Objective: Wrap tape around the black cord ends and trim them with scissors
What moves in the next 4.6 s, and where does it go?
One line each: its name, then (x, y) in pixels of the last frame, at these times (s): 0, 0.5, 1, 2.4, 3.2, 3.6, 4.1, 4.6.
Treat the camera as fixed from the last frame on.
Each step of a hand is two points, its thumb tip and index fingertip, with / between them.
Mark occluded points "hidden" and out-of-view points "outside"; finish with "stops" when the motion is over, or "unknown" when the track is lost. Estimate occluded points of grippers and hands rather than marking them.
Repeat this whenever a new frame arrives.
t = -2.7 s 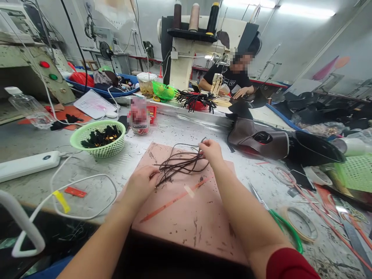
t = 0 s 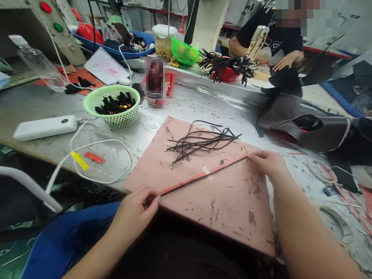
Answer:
roll of masking tape: (334, 224) (334, 224) (334, 224) hidden outside outside outside hidden
black cord: (203, 176) (206, 175) hidden (314, 224) (306, 223) (314, 222) (314, 216) (317, 215)
right hand: (248, 156)/(250, 158) (254, 157)/(251, 157) (329, 224)/(316, 213) outside (317, 246)/(316, 251) (298, 250)/(302, 255) stops

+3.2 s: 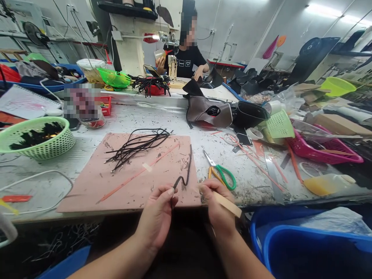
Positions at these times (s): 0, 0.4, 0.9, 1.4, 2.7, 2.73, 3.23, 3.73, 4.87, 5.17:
green and yellow scissors: (217, 171) (217, 171) (217, 171) (217, 171) (217, 171) (217, 171) (217, 171) (214, 171) (198, 223) (193, 225)
roll of masking tape: (222, 203) (211, 200) (210, 200) (212, 205) (209, 200) (209, 200) (210, 203) (228, 173) (242, 169) (242, 169)
black cord: (187, 177) (189, 174) (189, 170) (190, 169) (206, 184) (209, 184) (186, 159) (185, 180) (168, 175) (164, 177)
left hand: (176, 189)/(170, 191) (180, 191)/(176, 192) (182, 194)/(179, 198) (182, 194)/(181, 200) (190, 202)/(187, 214) (190, 202)/(187, 215) (187, 198)/(186, 209) (179, 190)/(176, 200) (158, 189)/(155, 196) (151, 189)/(150, 195)
right hand: (197, 188)/(197, 191) (182, 195)/(185, 196) (183, 194)/(188, 197) (184, 195)/(185, 197) (188, 201)/(184, 199) (188, 201)/(184, 200) (187, 198)/(189, 203) (214, 167)/(207, 162) (192, 240)/(185, 215) (184, 243)/(177, 220)

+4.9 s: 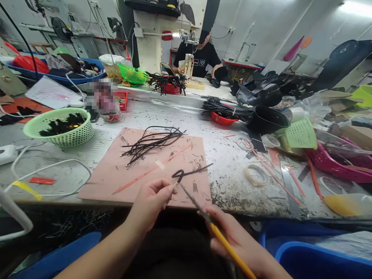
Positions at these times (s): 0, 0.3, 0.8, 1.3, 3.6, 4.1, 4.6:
green and yellow scissors: (212, 225) (205, 226) (199, 224) (186, 213) (254, 150) (242, 146) (223, 139)
black cord: (186, 174) (182, 175) (180, 175) (177, 175) hidden hidden hidden
black cord: hidden hidden hidden hidden (203, 175) (194, 176) (180, 176)
left hand: (175, 186)/(172, 193) (169, 185)/(167, 192) (169, 188)/(168, 192) (157, 182)/(155, 188) unknown
right hand: (208, 242)/(200, 216) (201, 244)/(191, 219) (192, 239)/(185, 216) (178, 221)/(176, 214) (244, 127)/(244, 128) unknown

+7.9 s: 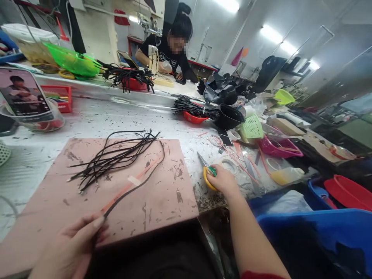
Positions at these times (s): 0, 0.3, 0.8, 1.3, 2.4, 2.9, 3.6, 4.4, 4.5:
green and yellow scissors: (208, 173) (213, 181) stops
roll of masking tape: (229, 167) (227, 167) (190, 213) (190, 217) (188, 218) (192, 221) (196, 222) (195, 224) (194, 224)
black cord: (145, 181) (165, 175) (178, 182) (173, 181) (175, 181) (167, 180) (181, 188) (199, 218) (190, 200)
left hand: (115, 216)/(108, 216) (145, 208)/(140, 211) (167, 224)/(160, 231) (161, 234)/(155, 241) (156, 228)/(154, 238) (159, 237)/(159, 242) (167, 241)/(163, 243) (170, 243)/(167, 250) (166, 238)/(164, 245)
right hand: (208, 173)/(209, 169) (224, 171)/(221, 171) (177, 221)/(184, 225) (168, 225)/(170, 230) (158, 232)/(164, 227) (158, 233)/(161, 222) (164, 232)/(163, 233) (166, 239)/(165, 244) (164, 235)/(162, 237)

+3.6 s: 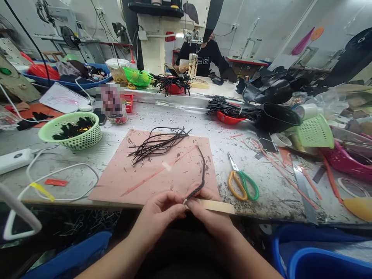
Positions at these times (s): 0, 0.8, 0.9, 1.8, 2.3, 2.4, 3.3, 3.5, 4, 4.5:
green and yellow scissors: (240, 179) (240, 179) (240, 179) (240, 179) (240, 179) (240, 179) (231, 213) (211, 226) (197, 223) (190, 220)
roll of masking tape: (215, 206) (213, 204) (212, 204) (219, 199) (290, 176) (293, 174) (274, 183) stops
black cord: (203, 170) (217, 198) (210, 183) (211, 187) (194, 163) (192, 159) (189, 161) (188, 161) (183, 162) (180, 162)
left hand: (186, 204)/(184, 206) (188, 206)/(186, 213) (186, 203)/(184, 209) (188, 214)/(182, 220) (182, 194)/(176, 203) (182, 192)/(176, 201) (176, 191)/(172, 195) (173, 192)/(169, 195) (168, 193)/(163, 196) (162, 191)/(158, 196)
right hand: (185, 200)/(184, 201) (186, 205)/(185, 207) (185, 202)/(184, 203) (197, 191)/(196, 196) (263, 176)/(269, 184) (269, 177)/(276, 185) (226, 219)/(217, 196) (206, 242)/(196, 224) (189, 237)/(182, 218) (182, 228)/(179, 223)

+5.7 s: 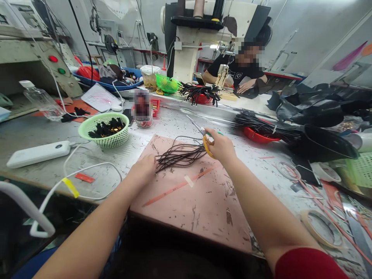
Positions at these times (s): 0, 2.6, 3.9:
green and yellow scissors: (205, 136) (259, 169) (295, 207)
roll of masking tape: (321, 229) (321, 229) (264, 228)
black cord: hidden (179, 177) (235, 187)
left hand: (155, 162)/(155, 164) (145, 205)/(142, 207) (222, 209)/(220, 204)
right hand: (209, 144)/(203, 132) (250, 168)/(258, 162) (237, 220)/(249, 216)

